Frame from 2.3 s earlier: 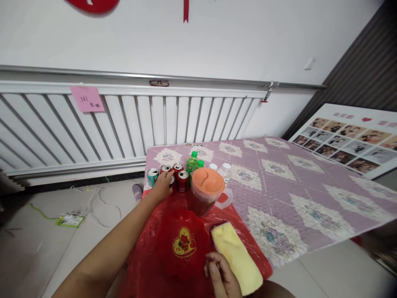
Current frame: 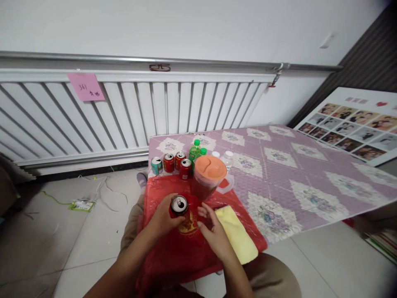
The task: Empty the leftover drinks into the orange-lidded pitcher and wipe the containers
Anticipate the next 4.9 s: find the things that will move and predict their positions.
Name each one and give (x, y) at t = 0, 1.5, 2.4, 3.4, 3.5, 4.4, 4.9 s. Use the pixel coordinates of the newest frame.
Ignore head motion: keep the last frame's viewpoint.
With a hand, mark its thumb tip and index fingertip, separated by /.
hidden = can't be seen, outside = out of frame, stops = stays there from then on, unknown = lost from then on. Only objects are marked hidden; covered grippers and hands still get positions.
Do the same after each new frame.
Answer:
red soda can with black rim: (179, 209) (183, 211) (182, 211) (186, 202) (186, 202) (182, 204) (182, 204)
clear pitcher with orange lid: (208, 178) (206, 175) (231, 182) (231, 216) (228, 216) (213, 214) (213, 214)
left hand: (181, 218)/(179, 196) (182, 219)/(182, 199) (182, 219)/(182, 198) (190, 213)/(182, 188) (189, 213)/(182, 190) (185, 213)/(180, 190) (185, 213)/(180, 191)
right hand: (199, 222)/(201, 203) (221, 173)/(222, 182) (258, 179)/(263, 191) (258, 210)/(267, 221) (255, 209)/(263, 219) (241, 203)/(248, 213) (238, 202)/(244, 212)

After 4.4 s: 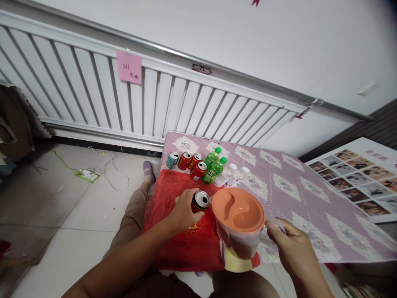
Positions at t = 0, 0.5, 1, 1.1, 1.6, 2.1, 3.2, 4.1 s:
left hand: (200, 213)/(199, 191) (199, 213)/(199, 191) (199, 214)/(199, 192) (199, 214)/(199, 192) (199, 215)/(199, 193) (198, 215)/(198, 193) (194, 217)/(193, 197) (194, 218)/(193, 197)
right hand: (264, 220)/(268, 231) (261, 219)/(263, 228) (258, 218)/(263, 228) (258, 217)/(262, 227) (257, 216)/(260, 226) (256, 216)/(259, 225) (252, 216)/(260, 228) (251, 217)/(258, 228)

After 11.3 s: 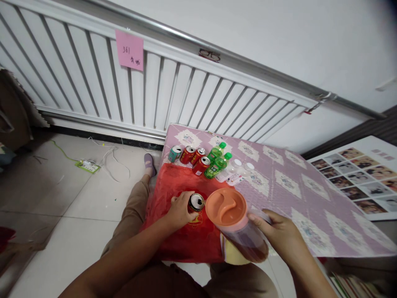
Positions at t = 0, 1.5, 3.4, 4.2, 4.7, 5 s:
clear pitcher with orange lid: (235, 223) (235, 223) hidden (235, 184) stops

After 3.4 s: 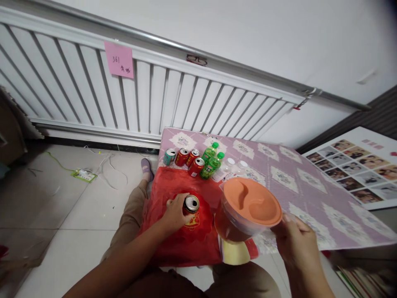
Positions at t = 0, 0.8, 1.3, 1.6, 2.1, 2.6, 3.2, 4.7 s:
folded yellow cloth: (234, 249) (234, 249) (234, 249) (234, 249) (232, 231) (227, 234) (205, 200) (203, 216)

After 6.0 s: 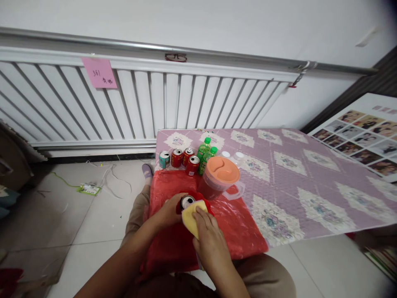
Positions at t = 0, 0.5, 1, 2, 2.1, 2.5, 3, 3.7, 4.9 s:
red soda can with black rim: (185, 206) (186, 204) (186, 203) (185, 206) (185, 207) (185, 206) (188, 206) (191, 201) (181, 197)
folded yellow cloth: (195, 220) (192, 221) (191, 221) (209, 230) (207, 221) (201, 225) (207, 218) (199, 243) (230, 246)
left hand: (188, 215)/(188, 195) (187, 212)/(185, 193) (186, 207)/(184, 195) (188, 214)/(186, 196) (187, 216)/(185, 197) (188, 215)/(185, 196) (189, 217)/(190, 193) (195, 213)/(191, 187) (185, 202)/(178, 183)
right hand: (204, 239)/(192, 213) (202, 240)/(189, 215) (201, 237)/(188, 213) (212, 230)/(204, 209) (209, 220)/(205, 202) (200, 221)/(199, 205) (207, 215)/(204, 197) (201, 220)/(195, 215) (232, 248)/(222, 224)

